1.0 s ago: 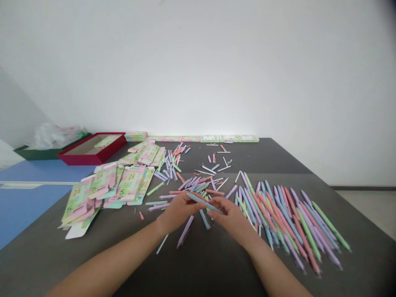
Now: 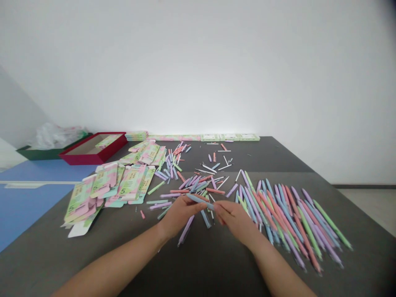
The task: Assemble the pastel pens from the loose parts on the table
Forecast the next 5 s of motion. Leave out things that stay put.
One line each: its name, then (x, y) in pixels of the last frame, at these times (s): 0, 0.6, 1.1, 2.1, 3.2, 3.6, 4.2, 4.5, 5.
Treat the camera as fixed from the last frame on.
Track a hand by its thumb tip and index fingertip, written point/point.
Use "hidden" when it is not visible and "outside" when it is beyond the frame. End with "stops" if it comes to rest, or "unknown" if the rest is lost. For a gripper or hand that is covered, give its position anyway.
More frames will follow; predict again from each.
blue pen: (204, 202) (207, 210) (204, 209) (210, 220) (285, 217) (280, 211) hidden hidden hidden
purple pen barrel: (186, 229) (186, 229) (186, 229) (186, 229) (186, 229) (186, 229) (188, 225) (189, 226) (198, 229)
white pen refill: hidden hidden hidden hidden (215, 205) (215, 205) (215, 205) (212, 207) (219, 188)
left hand: (207, 205)/(211, 204) (206, 203)/(210, 206) (203, 207)/(208, 208) (196, 206)/(203, 208) (208, 223)/(214, 224) (182, 209)/(186, 206) (189, 232)/(184, 235) (187, 233)/(183, 237) (196, 235)/(195, 235)
right hand: (214, 207)/(212, 214) (213, 207)/(209, 216) (210, 216)/(209, 219) (239, 234)/(223, 223) (284, 222)/(285, 215) (281, 219)/(283, 212) (215, 214)/(219, 215) (219, 214)/(220, 215) (214, 204)/(217, 212)

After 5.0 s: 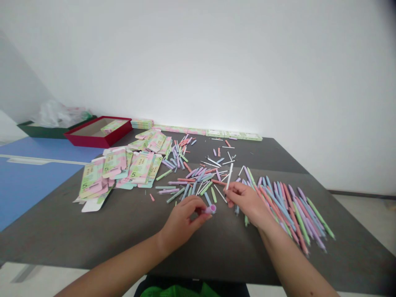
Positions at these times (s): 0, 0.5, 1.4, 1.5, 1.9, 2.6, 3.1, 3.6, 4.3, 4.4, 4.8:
purple pen barrel: (210, 210) (221, 223) (211, 200) (212, 202) (215, 206) (219, 206) (223, 197) (221, 207) (222, 208) (222, 207) (217, 214)
white pen refill: (230, 177) (240, 181) (233, 193) (234, 196) (235, 201) (226, 197) (231, 184) (223, 193) (224, 193) (224, 193) (213, 201)
left hand: (209, 214)/(207, 215) (216, 221)/(218, 218) (212, 211)/(210, 211) (212, 212)/(211, 212) (211, 215)/(212, 213) (217, 217)/(217, 216) (190, 203)/(192, 200) (145, 193)/(145, 197) (152, 190)/(151, 195) (153, 189)/(151, 194) (193, 184)/(194, 187)
right hand: (224, 191)/(226, 197) (233, 194)/(231, 200) (246, 201)/(239, 200) (249, 203)/(239, 199) (250, 203)/(243, 202) (219, 206)/(214, 197) (222, 191)/(217, 200) (216, 202)/(214, 213) (216, 203)/(214, 213) (217, 203)/(214, 213) (210, 210)/(213, 222)

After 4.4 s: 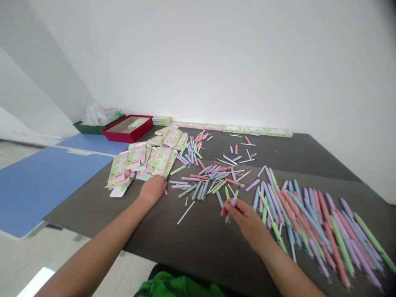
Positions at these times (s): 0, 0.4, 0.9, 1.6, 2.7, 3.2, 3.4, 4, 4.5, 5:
purple pen barrel: (230, 210) (226, 218) (225, 219) (225, 219) (241, 203) (241, 203) (241, 203) (245, 199) stops
white pen refill: (236, 195) (224, 201) (220, 201) (221, 200) (243, 188) (242, 187) (242, 187) (235, 188) (233, 189) (230, 191)
purple pen top: hidden hidden hidden hidden hidden hidden hidden (220, 177) (218, 180) (213, 181)
left hand: (166, 183)/(165, 187) (202, 181)/(203, 184) (214, 183)/(217, 185) (220, 187)/(221, 192) (209, 166)/(210, 166) (216, 166)/(213, 166) (217, 165)/(213, 169) (218, 178)/(219, 178) (219, 181)/(219, 181) (220, 183)/(218, 183)
right hand: (227, 204)/(224, 215) (220, 211)/(221, 223) (218, 213)/(221, 226) (219, 212)/(221, 224) (237, 195)/(235, 206) (236, 195)/(235, 206) (237, 195)/(236, 206) (237, 195)/(239, 205) (236, 196)/(235, 202) (236, 198)/(234, 200)

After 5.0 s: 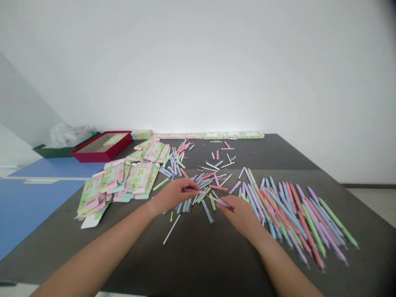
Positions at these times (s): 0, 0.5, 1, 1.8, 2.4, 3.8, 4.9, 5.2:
purple pen barrel: (225, 205) (216, 212) (218, 219) (222, 224) (217, 209) (217, 212) (220, 222) (216, 215)
purple pen top: (194, 191) (201, 201) (202, 198) (204, 200) (197, 196) (197, 199) (197, 201) (194, 199)
left hand: (201, 193)/(200, 192) (210, 206)/(210, 207) (210, 203)/(209, 202) (210, 201)/(211, 205) (203, 195)/(206, 199) (204, 200)/(209, 202) (192, 193)/(198, 194) (198, 198)/(205, 200)
right hand: (219, 204)/(218, 207) (211, 214)/(209, 219) (215, 209)/(211, 220) (212, 211)/(209, 219) (212, 213)/(211, 206) (211, 214)/(210, 213) (231, 229)/(217, 215) (221, 223)/(218, 223)

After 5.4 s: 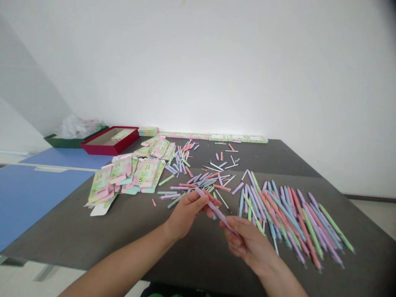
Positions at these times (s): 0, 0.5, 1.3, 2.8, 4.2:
purple pen barrel: (224, 220) (230, 221) (279, 216) hidden hidden
purple pen top: (204, 196) (208, 199) (270, 200) hidden hidden
left hand: (209, 197)/(213, 201) (205, 192)/(210, 194) (216, 210)/(220, 210) (187, 184)/(191, 182) (191, 188)/(193, 187)
right hand: (227, 218)/(221, 228) (239, 229)/(226, 214) (275, 214)/(277, 209) (203, 179)/(202, 177) (214, 215)/(208, 211)

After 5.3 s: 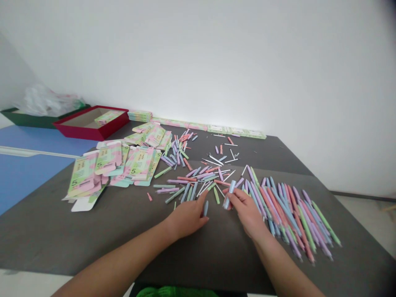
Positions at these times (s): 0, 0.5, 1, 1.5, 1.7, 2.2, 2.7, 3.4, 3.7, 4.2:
blue pen top: (206, 209) (213, 215) stops
blue pen barrel: (230, 194) (235, 196) (238, 197) (223, 216) (225, 213) (227, 218) stops
blue pen barrel: hidden hidden hidden (184, 194) (185, 194) (195, 181) (230, 196) (231, 197) (229, 195) (223, 200)
white pen refill: hidden hidden hidden hidden hidden hidden hidden hidden (211, 182) (213, 197)
left hand: (206, 218)/(209, 190) (201, 189)/(199, 190) (194, 178)/(189, 182) (184, 185)/(180, 189) (186, 193)/(180, 198) (194, 188)/(190, 195) (220, 199)/(219, 198) (201, 186)/(199, 191) (207, 189)/(204, 191) (205, 197)/(203, 200)
right hand: (228, 194)/(223, 191) (233, 194)/(227, 196) (235, 193)/(230, 198) (218, 213)/(225, 217) (220, 209)/(228, 214) (221, 204)/(222, 210) (230, 197)/(222, 193) (231, 195)/(224, 196) (228, 198)/(222, 195) (222, 203)/(218, 198)

